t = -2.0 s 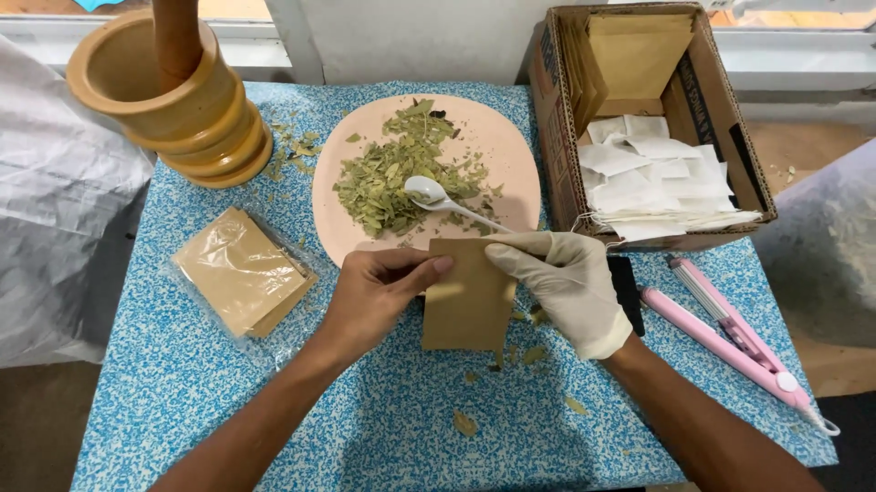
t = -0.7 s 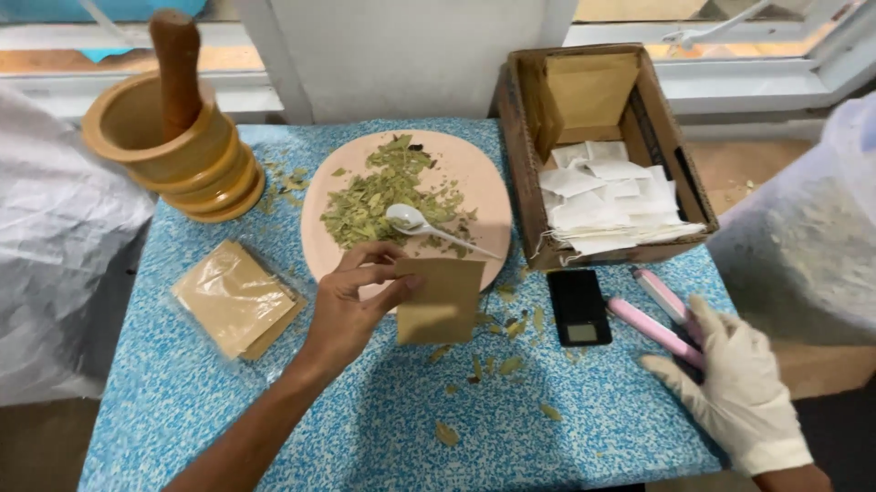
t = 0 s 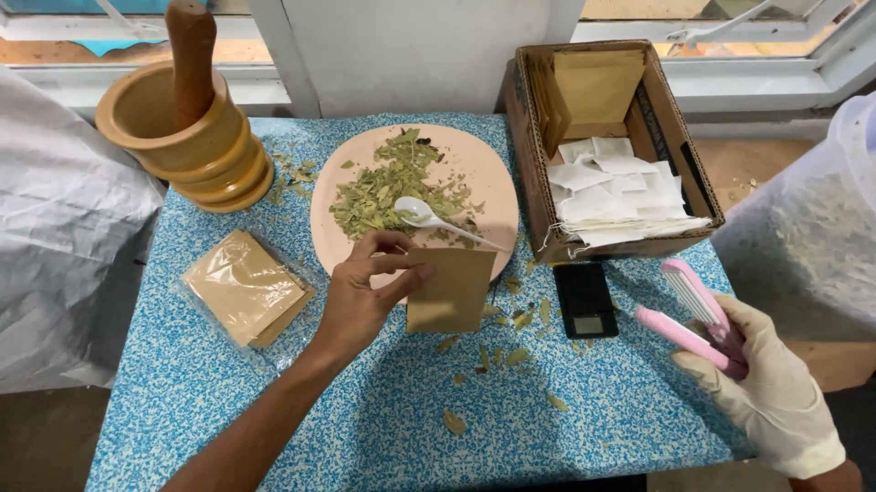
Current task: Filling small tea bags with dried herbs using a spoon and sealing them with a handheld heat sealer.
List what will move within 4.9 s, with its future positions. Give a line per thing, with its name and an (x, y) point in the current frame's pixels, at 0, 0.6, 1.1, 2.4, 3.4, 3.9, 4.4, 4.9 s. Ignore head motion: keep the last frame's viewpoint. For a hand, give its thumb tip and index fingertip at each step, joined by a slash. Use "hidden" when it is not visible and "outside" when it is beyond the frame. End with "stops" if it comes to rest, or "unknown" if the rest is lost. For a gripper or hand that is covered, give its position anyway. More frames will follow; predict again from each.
brown kraft paper pouch: (449, 290) (449, 300) (455, 314) (462, 312) (468, 316) (466, 309) (472, 301) (468, 301)
pink handheld heat sealer: (709, 336) (505, 256) (500, 277) (500, 280) (501, 282) (501, 276) (508, 271) (507, 270)
left hand: (424, 268)/(431, 264) (430, 278)/(433, 260) (444, 288)/(451, 272) (449, 293)/(454, 269) (453, 297)/(458, 278) (454, 293)/(458, 277) (470, 282)/(472, 279) (465, 285)/(467, 280)
right hand: (685, 362)/(702, 294) (496, 296)/(491, 232) (497, 307)/(493, 256) (497, 313)/(495, 273) (506, 311)/(504, 268) (501, 302)/(496, 266) (508, 289)/(504, 261) (502, 294)/(503, 266)

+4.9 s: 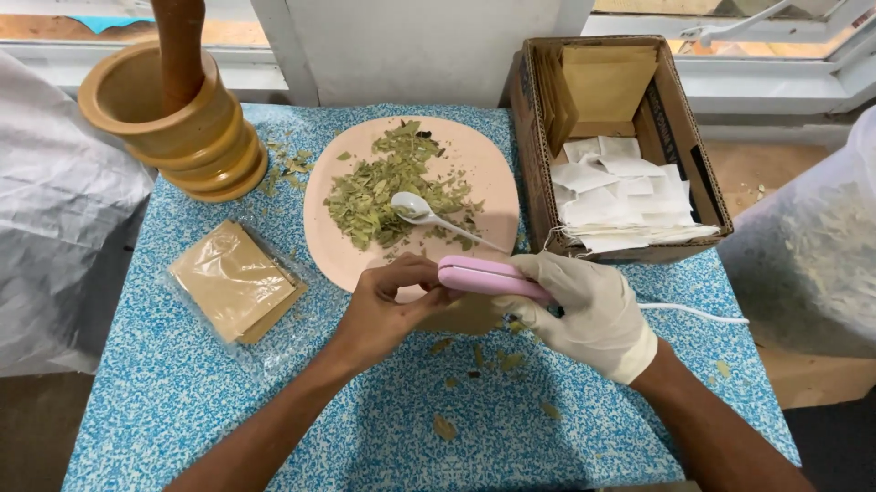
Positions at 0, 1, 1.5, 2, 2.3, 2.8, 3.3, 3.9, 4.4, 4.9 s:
right hand: (498, 302)/(500, 272) (505, 296)/(503, 271) (503, 295)/(503, 273) (499, 296)/(505, 274) (499, 301)/(501, 275) (502, 302)/(505, 269) (499, 303)/(502, 271) (514, 297)/(513, 266) stops

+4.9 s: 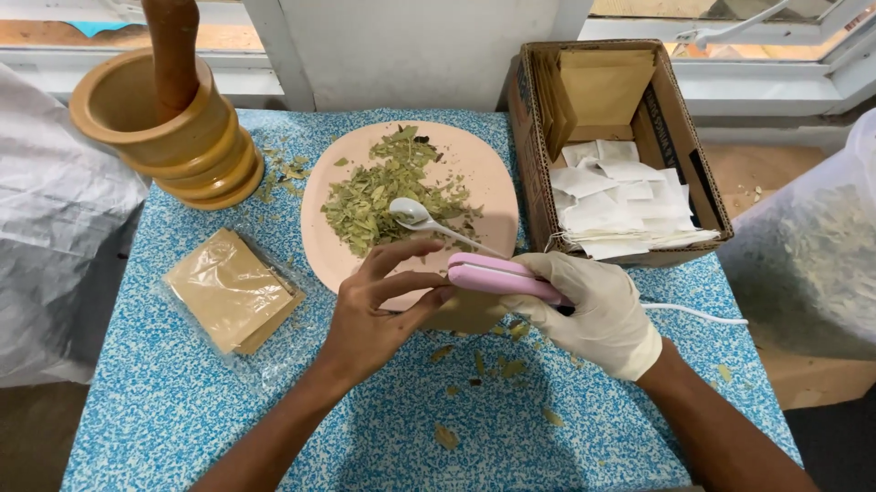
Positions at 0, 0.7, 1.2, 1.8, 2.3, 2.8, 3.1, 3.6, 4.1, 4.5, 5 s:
left hand: (446, 291)/(448, 286) (448, 290)/(448, 287) (450, 291)/(447, 288) (447, 291)/(449, 287) (446, 291)/(448, 286) (446, 291)/(449, 286) (445, 292)/(449, 287) (446, 292)/(448, 285) (447, 292)/(448, 286) (465, 279)/(466, 271) (453, 292)/(456, 285)

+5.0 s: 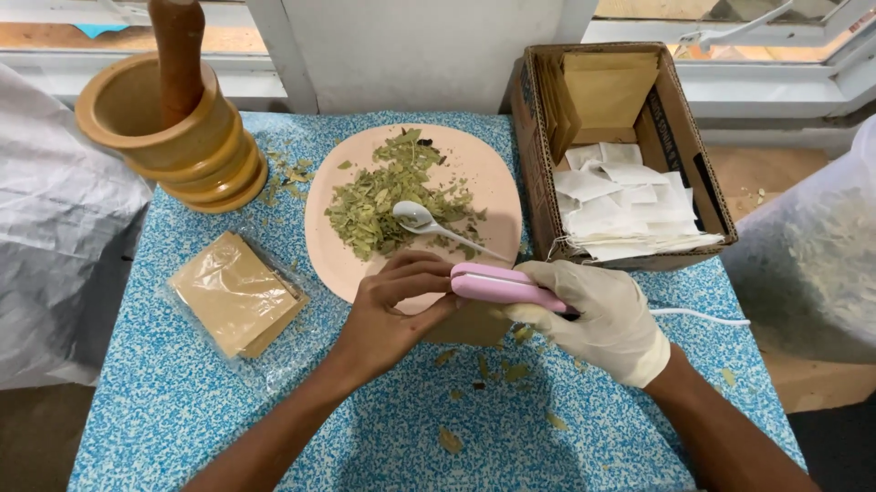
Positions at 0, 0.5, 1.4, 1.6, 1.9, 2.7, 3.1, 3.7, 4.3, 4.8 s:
brown kraft paper pouch: (474, 316) (476, 316) (476, 315) (473, 323) (475, 319) (478, 312) (478, 311) (478, 315) (471, 317) (462, 299)
pink handheld heat sealer: (517, 288) (519, 287) (524, 284) (514, 293) (521, 288) (523, 282) (520, 281) (520, 286) (516, 285) (712, 301)
left hand: (459, 295)/(462, 287) (463, 300)/(464, 292) (459, 298)/(461, 287) (467, 304)/(465, 292) (458, 297)/(459, 291) (459, 296)/(458, 291) (459, 301)/(459, 284) (461, 301)/(462, 283) (456, 300)/(461, 288) (442, 289)/(446, 271)
right hand: (511, 309)/(514, 275) (508, 310)/(510, 275) (513, 302)/(513, 269) (506, 314)/(507, 279) (515, 309)/(515, 274) (513, 305)/(515, 270) (514, 314)/(523, 271) (513, 313)/(524, 270) (513, 307)/(508, 266) (669, 342)/(692, 251)

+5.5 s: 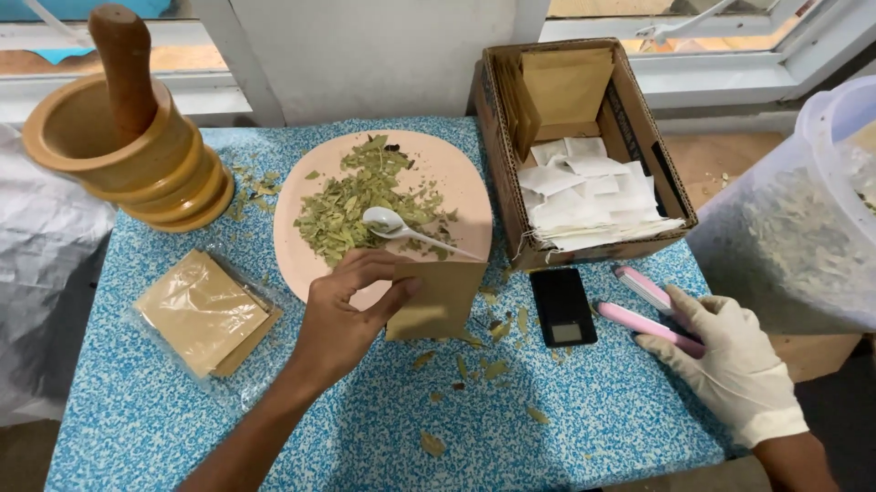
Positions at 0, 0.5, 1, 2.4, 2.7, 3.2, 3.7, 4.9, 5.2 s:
brown kraft paper pouch: (437, 299) (426, 302) (392, 292) (611, 67) (598, 72) (596, 63) (617, 63) (574, 78) (569, 89)
left hand: (412, 293)/(414, 277) (410, 292)/(412, 276) (392, 272)/(396, 267) (519, 137)/(500, 81) (546, 145)/(531, 67) (539, 141)/(535, 91) (582, 99)/(582, 78) (525, 114)/(531, 80) (539, 94)/(547, 61)
right hand: (653, 346)/(667, 289) (623, 329)/(647, 279) (424, 286)/(438, 228) (617, 90)/(615, 86) (604, 92)/(605, 99) (603, 80)/(602, 78) (623, 46)/outside (586, 56)/(585, 62) (574, 73)/(575, 81)

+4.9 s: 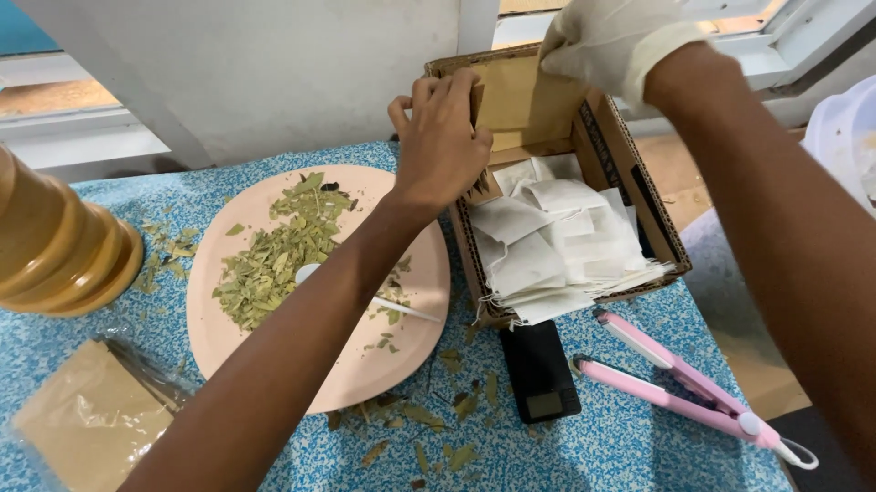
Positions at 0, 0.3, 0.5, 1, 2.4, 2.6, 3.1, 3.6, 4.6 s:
small white tea bag: hidden hidden hidden hidden hidden hidden hidden (569, 166) (396, 295)
left hand: (481, 133)/(484, 93) (497, 107)/(501, 69) (484, 94)/(495, 96) (474, 93)/(495, 101) (524, 161)/(529, 167) (521, 178)/(524, 183) (541, 194)/(531, 202) (541, 196)/(532, 218) (372, 305)/(371, 335)
right hand: (547, 61)/(548, 66) (536, 79)/(539, 87) (540, 84)/(535, 92) (527, 163)/(524, 165) (559, 184)/(567, 171) (560, 190)/(569, 175) (567, 194)/(574, 176) (583, 145)/(573, 148) (418, 324)/(394, 266)

